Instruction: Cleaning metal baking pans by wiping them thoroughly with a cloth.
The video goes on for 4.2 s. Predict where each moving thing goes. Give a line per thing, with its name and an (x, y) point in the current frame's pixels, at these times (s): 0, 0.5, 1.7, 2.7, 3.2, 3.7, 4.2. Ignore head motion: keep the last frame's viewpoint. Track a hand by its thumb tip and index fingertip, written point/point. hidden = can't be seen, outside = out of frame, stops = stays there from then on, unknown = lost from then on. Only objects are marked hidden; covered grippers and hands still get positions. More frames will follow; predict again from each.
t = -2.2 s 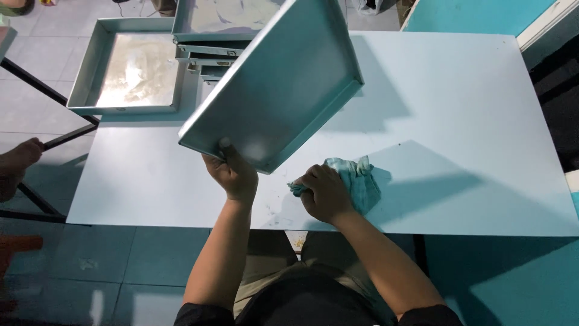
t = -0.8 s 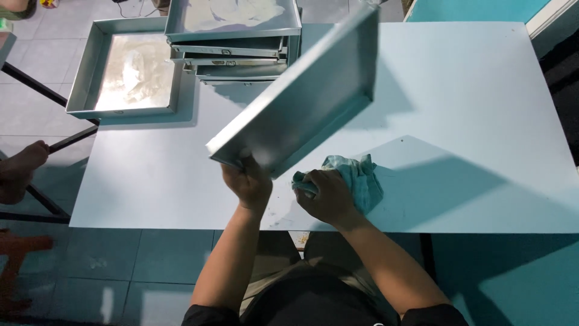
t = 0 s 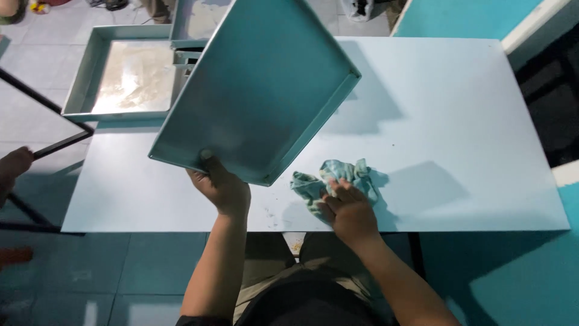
clean shallow metal baking pan: (255, 91) (374, 145) (507, 181) stops
green patterned cloth: (339, 183) hidden (337, 195) (337, 187) (400, 181) (398, 176) (396, 176)
shallow metal baking pan with white smear: (199, 18) (199, 18) (199, 18) (199, 18) (199, 18) (251, 13) (248, 17)
left hand: (212, 152)/(213, 149) (303, 169)/(304, 166) (276, 189)/(268, 176) (278, 191)/(271, 179) (282, 183)/(278, 173) (238, 58)/(247, 48) (239, 47)/(241, 42)
right hand: (319, 201)/(325, 198) (381, 210)/(391, 196) (523, 236)/(535, 249) (310, 211)/(316, 186) (376, 181)/(383, 173) (370, 182)/(375, 174) (370, 181)/(374, 176)

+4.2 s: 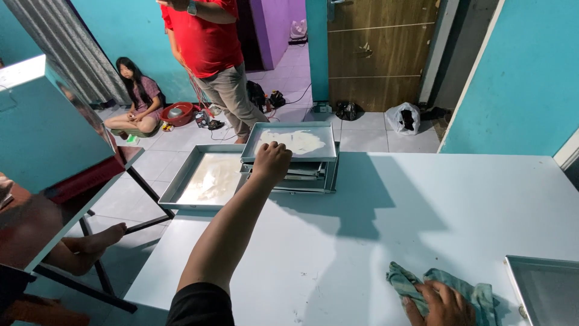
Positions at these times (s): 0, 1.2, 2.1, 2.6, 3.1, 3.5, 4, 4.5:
green patterned cloth: (441, 292) (445, 294) (441, 296) (435, 287) (430, 274) (404, 290) (422, 278) (430, 307)
shallow metal baking pan with white smear: (290, 142) (302, 140) (312, 269) (327, 275) stops
left hand: (284, 160)/(286, 156) (285, 180)/(290, 177) (305, 322)/(309, 317) (323, 325)/(325, 325) outside/(327, 324) outside/(330, 324) outside outside
right hand: (406, 293)/(413, 287) (405, 297)/(415, 286) (404, 299)/(412, 289) (439, 293)/(442, 282) (398, 267)/(379, 257) (374, 292)/(382, 298) (374, 268)/(380, 274) (375, 296)/(378, 301)

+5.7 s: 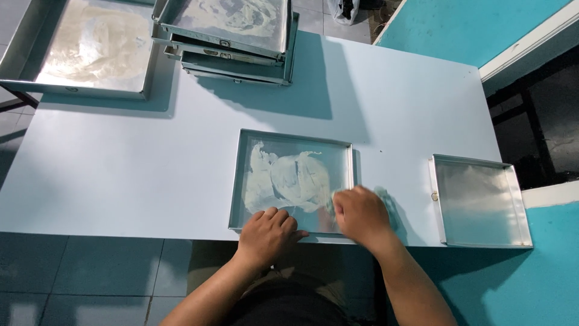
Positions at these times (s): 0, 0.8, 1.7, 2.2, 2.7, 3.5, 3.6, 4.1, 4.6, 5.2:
green patterned cloth: (378, 206) (371, 165) (364, 159) (362, 207) (362, 163) (367, 174) (364, 161) (362, 201) (363, 157) (359, 203)
right hand: (343, 205)/(342, 215) (340, 161)/(338, 167) (329, 152)/(327, 154) (323, 226)/(321, 228) (329, 151)/(329, 154) (332, 172)/(328, 176) (332, 155)/(327, 159) (331, 216)/(327, 219) (334, 153)/(326, 155) (324, 222)/(323, 226)

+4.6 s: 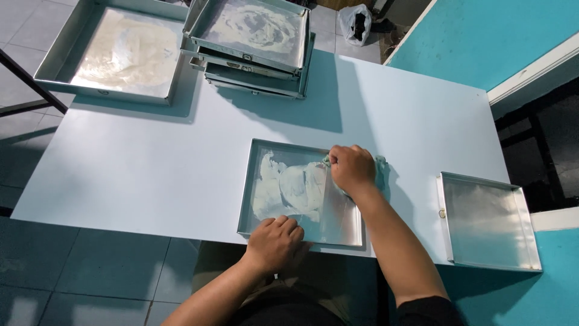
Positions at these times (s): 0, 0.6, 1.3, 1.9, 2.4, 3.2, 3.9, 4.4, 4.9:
green patterned cloth: (371, 172) (366, 216) (373, 181) (384, 204) (346, 204) (338, 169) (340, 177) (332, 186) (336, 186)
right hand: (342, 166)/(335, 168) (330, 233)/(329, 238) (343, 176)/(335, 179) (372, 183)/(375, 181) (347, 195)/(341, 186) (342, 180)/(337, 164) (339, 182)/(338, 181) (333, 190)/(328, 190) (336, 192)/(333, 195)

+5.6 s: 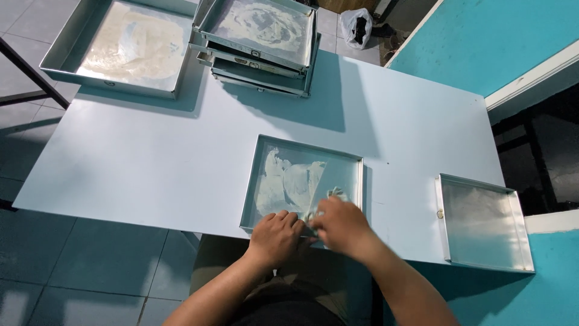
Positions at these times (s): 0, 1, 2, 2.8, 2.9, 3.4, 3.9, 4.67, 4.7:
green patterned cloth: (330, 204) (325, 196) (321, 183) (325, 159) (324, 159) (324, 205) (343, 185) (329, 213) (330, 213)
left hand: (315, 238)/(296, 230) (309, 239)/(296, 232) (316, 240)/(295, 231) (315, 240)/(295, 232) (315, 240)/(295, 232) (315, 239)/(297, 227) (316, 240)/(296, 230) (302, 234)/(297, 231) (302, 234)/(297, 231)
right hand: (318, 226)/(315, 225) (323, 207)/(319, 205) (321, 186)/(313, 185) (329, 161)/(318, 162) (330, 161)/(317, 161) (318, 226)/(312, 224) (341, 175)/(329, 178) (327, 230)/(323, 230) (328, 228)/(324, 229)

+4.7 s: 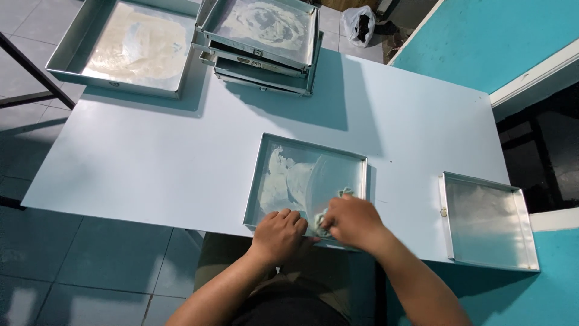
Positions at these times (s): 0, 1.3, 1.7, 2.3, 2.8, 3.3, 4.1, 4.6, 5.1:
green patterned cloth: (332, 212) (343, 196) (340, 176) (328, 208) (336, 170) (327, 207) (320, 174) (331, 204) (326, 160)
left hand: (304, 232)/(299, 230) (318, 238)/(298, 227) stops
right hand: (330, 227)/(326, 227) (340, 189)/(331, 191) (336, 166)/(328, 166) (329, 210)/(321, 212) (334, 162)/(323, 161) (318, 227)/(313, 227) (313, 178)/(305, 176) (328, 201)/(321, 203) (328, 162)/(318, 159)

